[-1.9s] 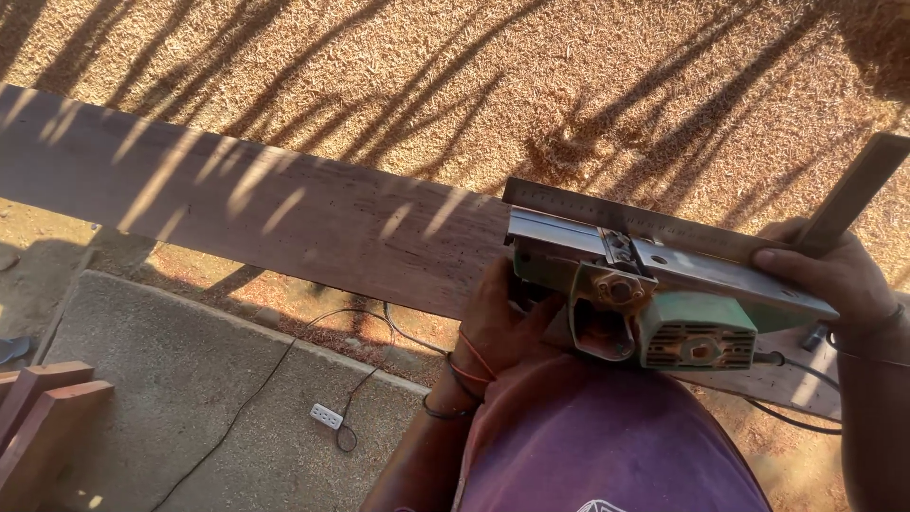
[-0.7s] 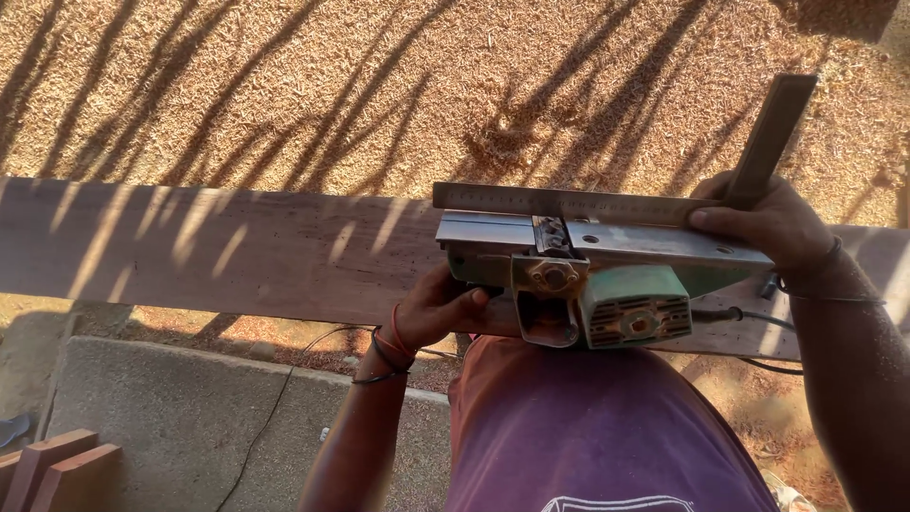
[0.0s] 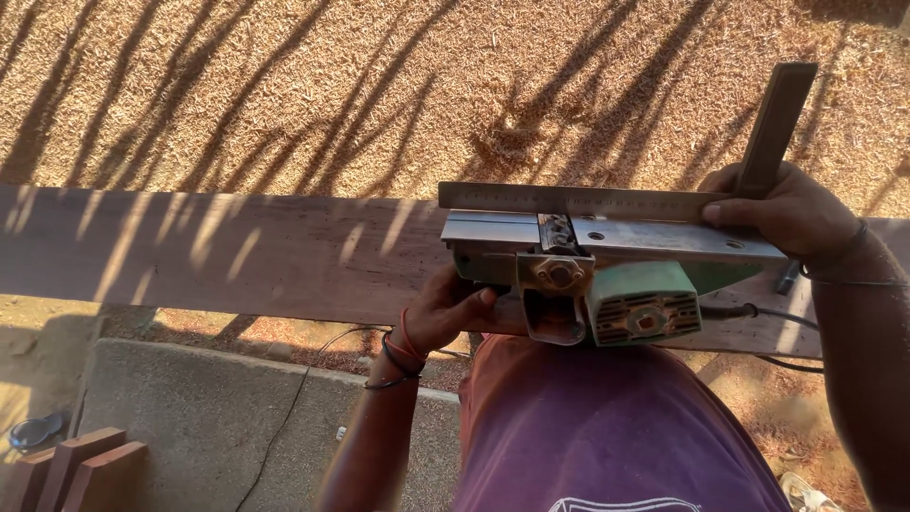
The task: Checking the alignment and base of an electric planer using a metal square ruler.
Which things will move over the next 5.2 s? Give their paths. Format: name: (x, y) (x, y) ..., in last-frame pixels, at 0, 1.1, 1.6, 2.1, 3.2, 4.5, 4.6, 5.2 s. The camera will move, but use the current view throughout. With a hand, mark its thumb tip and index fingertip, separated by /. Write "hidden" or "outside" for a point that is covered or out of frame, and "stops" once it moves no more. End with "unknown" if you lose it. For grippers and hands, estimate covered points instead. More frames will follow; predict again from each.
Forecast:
metal square ruler: (660, 199) (666, 198) (670, 201) (671, 200) (673, 200) (672, 206) (672, 206) (681, 200)
left hand: (490, 293)/(501, 262) (511, 286)/(498, 260) (513, 289)/(499, 262) (512, 290)/(501, 265) (510, 299)/(504, 269) (497, 298)/(506, 267) (497, 298)/(508, 275) (494, 294)/(510, 280)
right hand: (709, 213)/(701, 208) (714, 211)/(712, 207) (715, 215)/(714, 209) (717, 215)/(715, 209) (720, 214)/(716, 206) (719, 222)/(717, 211) (720, 221)/(716, 211) (732, 214)/(728, 209)

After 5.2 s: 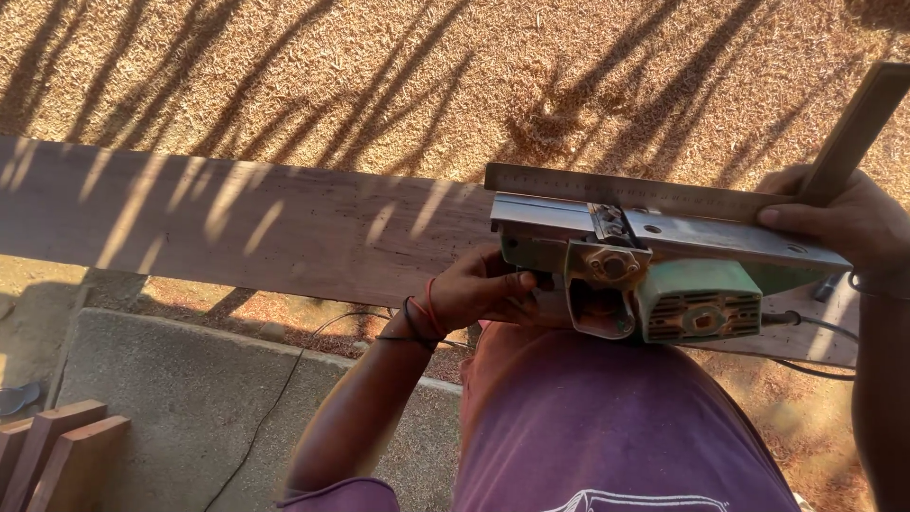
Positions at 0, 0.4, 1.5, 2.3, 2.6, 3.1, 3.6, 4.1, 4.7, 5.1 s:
left hand: (526, 278)/(540, 265) (534, 281)/(545, 256) (543, 283)/(516, 258) (543, 283)/(548, 244) (550, 283)/(548, 255) (526, 271)/(528, 253) (506, 253)/(527, 247) (505, 247)/(548, 239) (510, 235)/(536, 236) (530, 240)/(527, 231)

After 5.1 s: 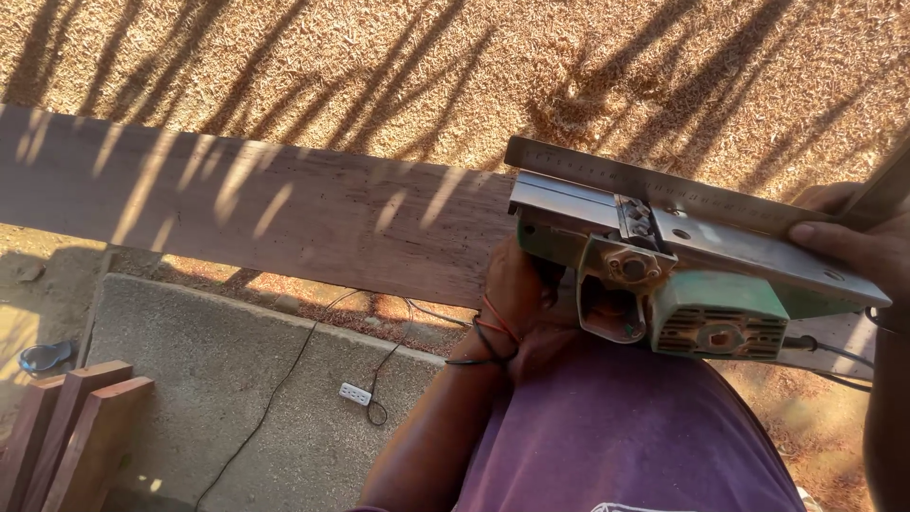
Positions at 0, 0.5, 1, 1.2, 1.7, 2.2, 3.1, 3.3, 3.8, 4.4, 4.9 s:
left hand: (546, 239)/(543, 227) (520, 236)/(547, 239) (521, 217)/(553, 216) (564, 266)/(566, 231) (541, 224)/(573, 232) (543, 237)/(561, 221) (517, 246)/(543, 232) stops
right hand: (801, 230)/(802, 227) (799, 233)/(801, 232) (802, 225)/(803, 223) (804, 224)/(804, 224) (800, 227)/(799, 227) (799, 218)/(795, 212) (797, 222)/(794, 218) (799, 225)/(798, 222) (803, 224)/(803, 215) (797, 224)/(797, 219) (791, 221)/(791, 210)

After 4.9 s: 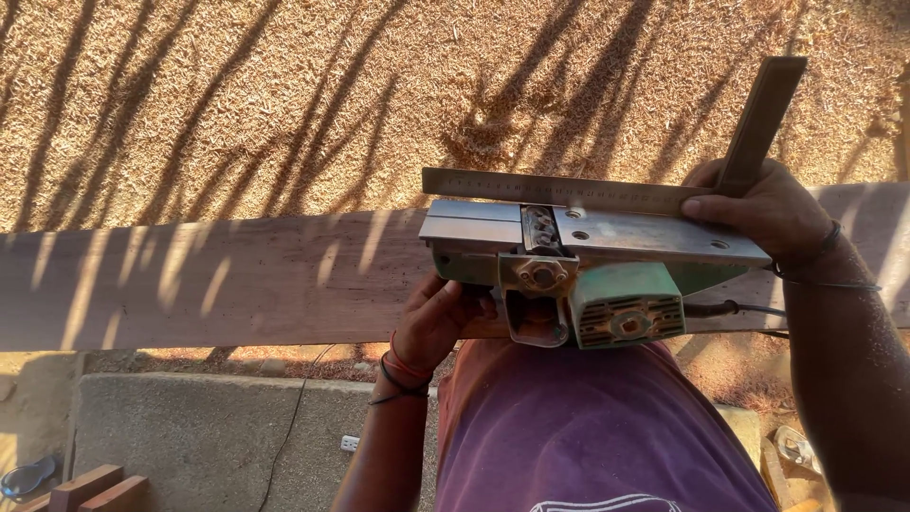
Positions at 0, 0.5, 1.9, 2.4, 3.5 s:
metal square ruler: (644, 192) (646, 194) (655, 190) (656, 189) (664, 188)
left hand: (452, 282)/(473, 263) (453, 282)/(476, 262) (478, 291)/(470, 270) (478, 295)/(491, 267) (495, 295)/(462, 265)
right hand: (689, 208)/(688, 198) (690, 208)/(686, 202) (701, 202)/(694, 193) (704, 202)/(699, 196) (710, 201)/(703, 192)

